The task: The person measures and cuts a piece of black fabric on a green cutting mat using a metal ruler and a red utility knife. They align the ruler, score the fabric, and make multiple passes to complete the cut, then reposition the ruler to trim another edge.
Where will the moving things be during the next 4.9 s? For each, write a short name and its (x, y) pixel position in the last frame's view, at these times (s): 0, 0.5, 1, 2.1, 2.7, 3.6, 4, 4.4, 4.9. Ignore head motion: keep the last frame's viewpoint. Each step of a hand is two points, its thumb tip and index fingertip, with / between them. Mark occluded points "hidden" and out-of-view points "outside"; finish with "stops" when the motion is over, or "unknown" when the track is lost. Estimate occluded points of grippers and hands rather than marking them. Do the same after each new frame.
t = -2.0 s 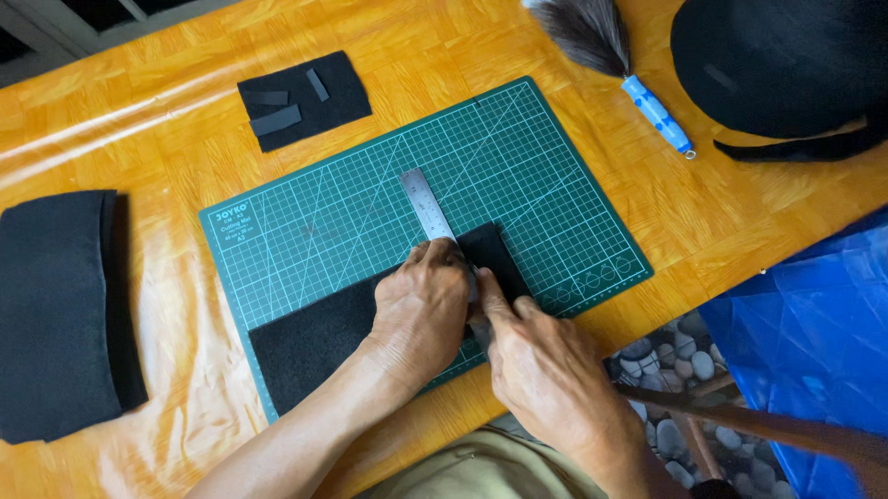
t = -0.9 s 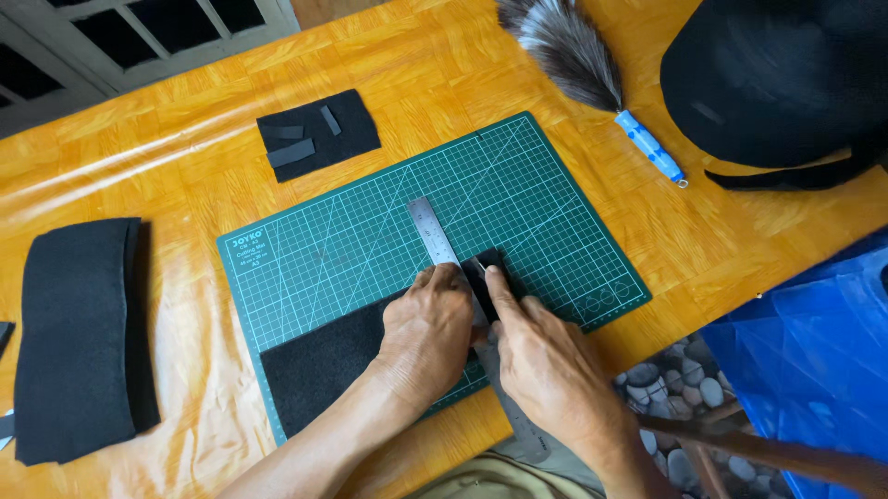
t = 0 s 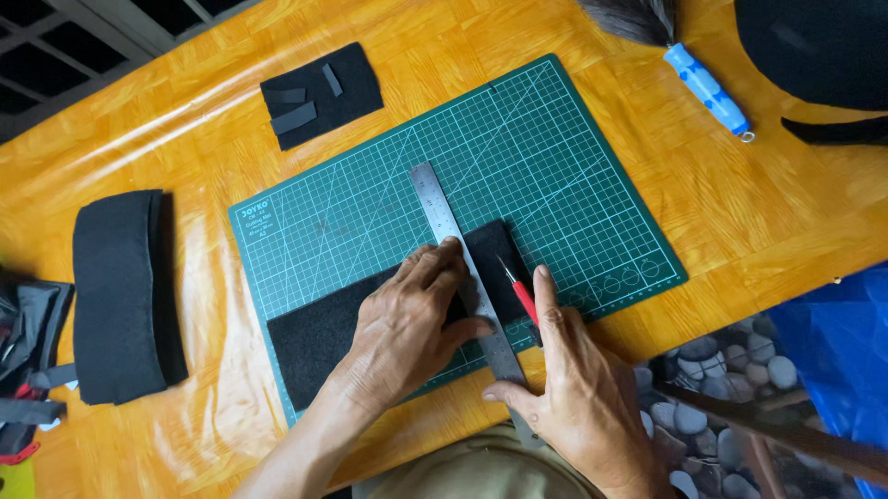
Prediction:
red utility knife: (523, 295) (520, 298) (521, 293) (475, 262) (496, 303) (482, 260) (462, 248) (491, 297) (518, 339)
right hand: (482, 400)/(543, 270) (481, 401)/(539, 272) (484, 395)/(541, 267) (493, 335)/(483, 263) (530, 390)/(506, 307) (494, 319)/(489, 244) (484, 318)/(469, 246) (530, 380)/(502, 304) (553, 429)/(526, 348)

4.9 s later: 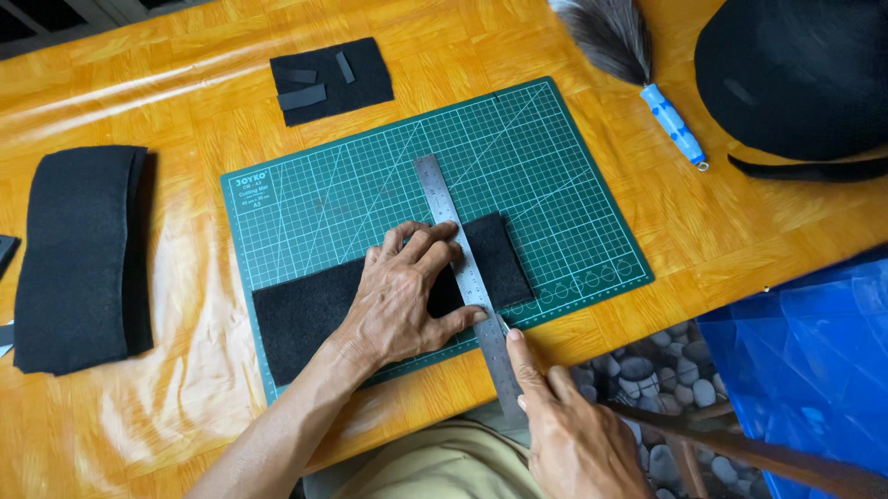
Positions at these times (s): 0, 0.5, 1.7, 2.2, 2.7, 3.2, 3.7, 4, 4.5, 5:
red utility knife: (505, 326) (474, 232) (505, 329) (483, 232) (468, 236) (503, 322) (496, 259) (466, 232) (490, 296) (513, 330)
right hand: (533, 412)/(513, 334) (487, 299)/(482, 226) (539, 428)/(513, 337) (491, 300)/(493, 229) (490, 309)/(476, 237) (532, 422)/(510, 327) (508, 328)/(502, 255) (480, 299)/(474, 230) (519, 390)/(500, 303) (540, 410)/(519, 335)

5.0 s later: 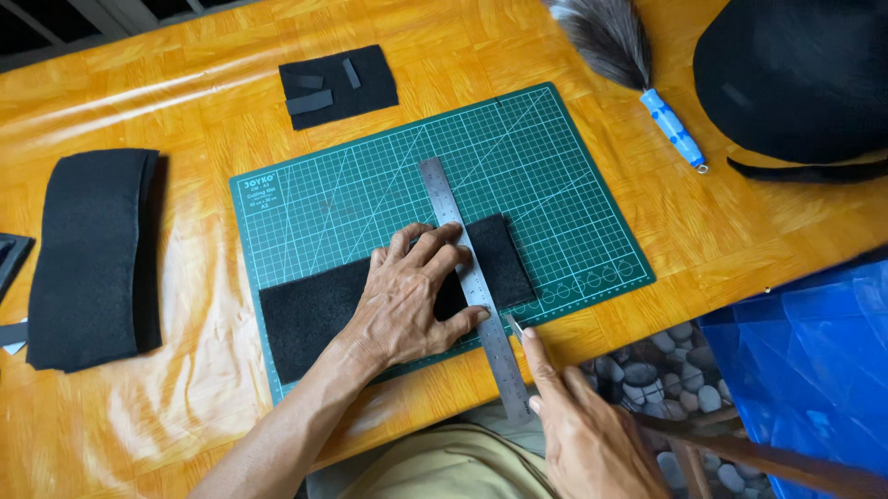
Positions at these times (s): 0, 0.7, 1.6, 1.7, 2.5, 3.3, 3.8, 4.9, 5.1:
red utility knife: (516, 328) (514, 260) (481, 266) (490, 286) (482, 230) (470, 242) (507, 329) (468, 231) (469, 236)
right hand: (544, 409)/(523, 333) (518, 320)/(522, 247) (498, 336)/(490, 271) (507, 362)/(499, 292) (491, 300)/(491, 225) (495, 316)/(479, 249) (535, 427)/(513, 335) (487, 302)/(475, 232) (491, 307)/(475, 238)

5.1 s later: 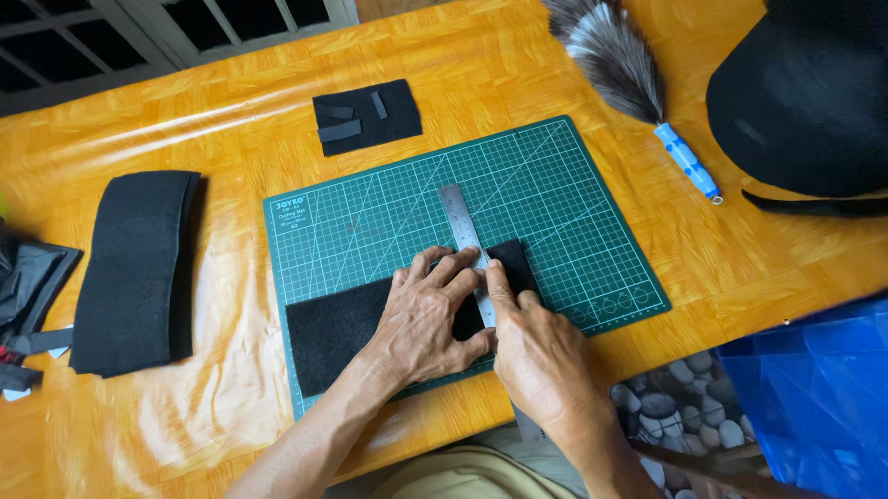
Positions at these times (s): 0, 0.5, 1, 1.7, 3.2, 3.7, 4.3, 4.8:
red utility knife: (488, 259) (518, 339) (577, 304) (561, 286) (522, 347) (506, 270) (485, 261) (521, 344)
right hand: (509, 328)/(494, 261) (555, 435)/(526, 345) (551, 336)/(580, 332) (545, 314)/(566, 278) (528, 422)/(527, 355) (504, 310)/(511, 249) (492, 316)/(490, 260) (528, 413)/(529, 347)

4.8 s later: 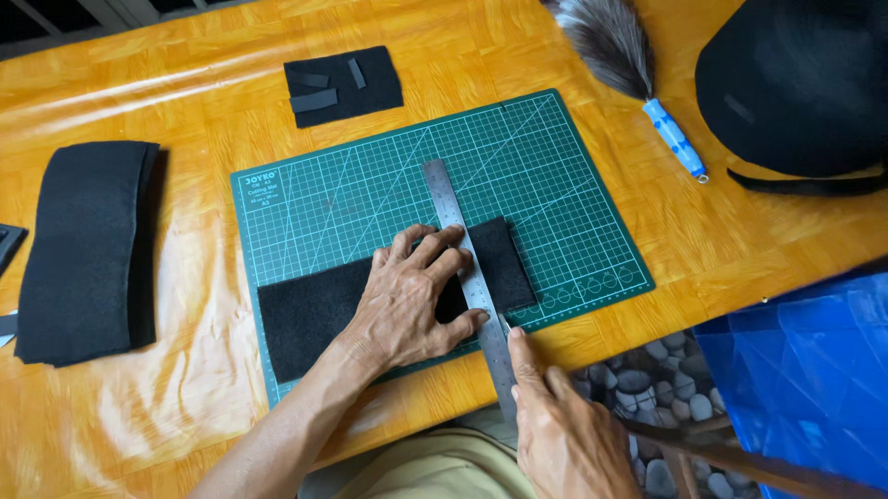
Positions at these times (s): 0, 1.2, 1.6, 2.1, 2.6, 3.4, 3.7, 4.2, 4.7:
red utility knife: (506, 326) (483, 271) (508, 327) (486, 235) (480, 259) (547, 353) (529, 332) (522, 327) (491, 252)
right hand: (513, 396)/(515, 329) (494, 331)/(491, 273) (519, 399)/(516, 329) (487, 291)/(493, 229) (489, 318)/(489, 262) (545, 381)/(549, 311) (532, 355)/(526, 291) (524, 345)/(519, 286) (487, 283)/(495, 224)

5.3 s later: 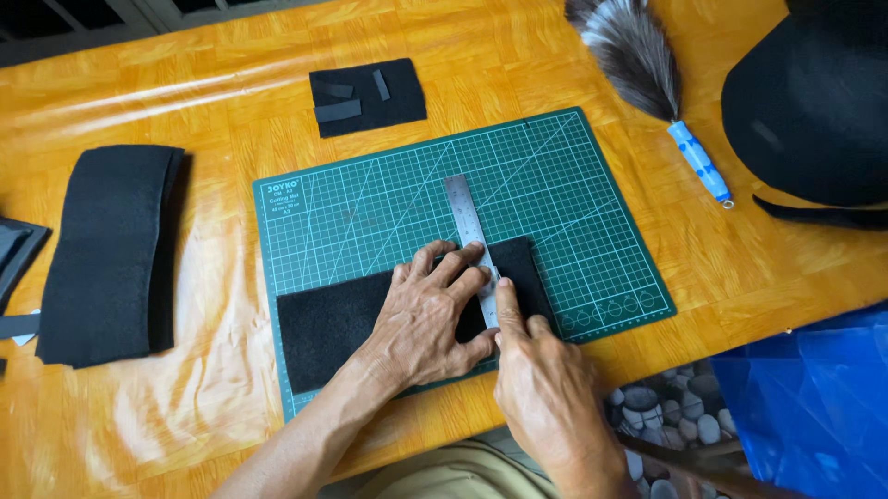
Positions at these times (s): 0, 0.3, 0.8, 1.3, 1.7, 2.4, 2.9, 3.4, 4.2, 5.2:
red utility knife: (497, 277) (516, 325) (538, 313) (494, 247) (495, 265) (543, 278) (530, 241) (531, 240) (536, 240) (553, 230)
metal ruler: (490, 308) (496, 311) (500, 314) (489, 309) (491, 308) (503, 316) (503, 313) (503, 315) (501, 314) (471, 299)
right hand: (501, 340)/(505, 281) (525, 399)/(524, 333) (538, 387)/(551, 312) (490, 307)/(499, 251) (506, 329)/(504, 267) (520, 316)/(563, 253) (518, 264)/(533, 252) (521, 264)/(538, 247) (521, 262)/(542, 247) (525, 254)/(545, 250)

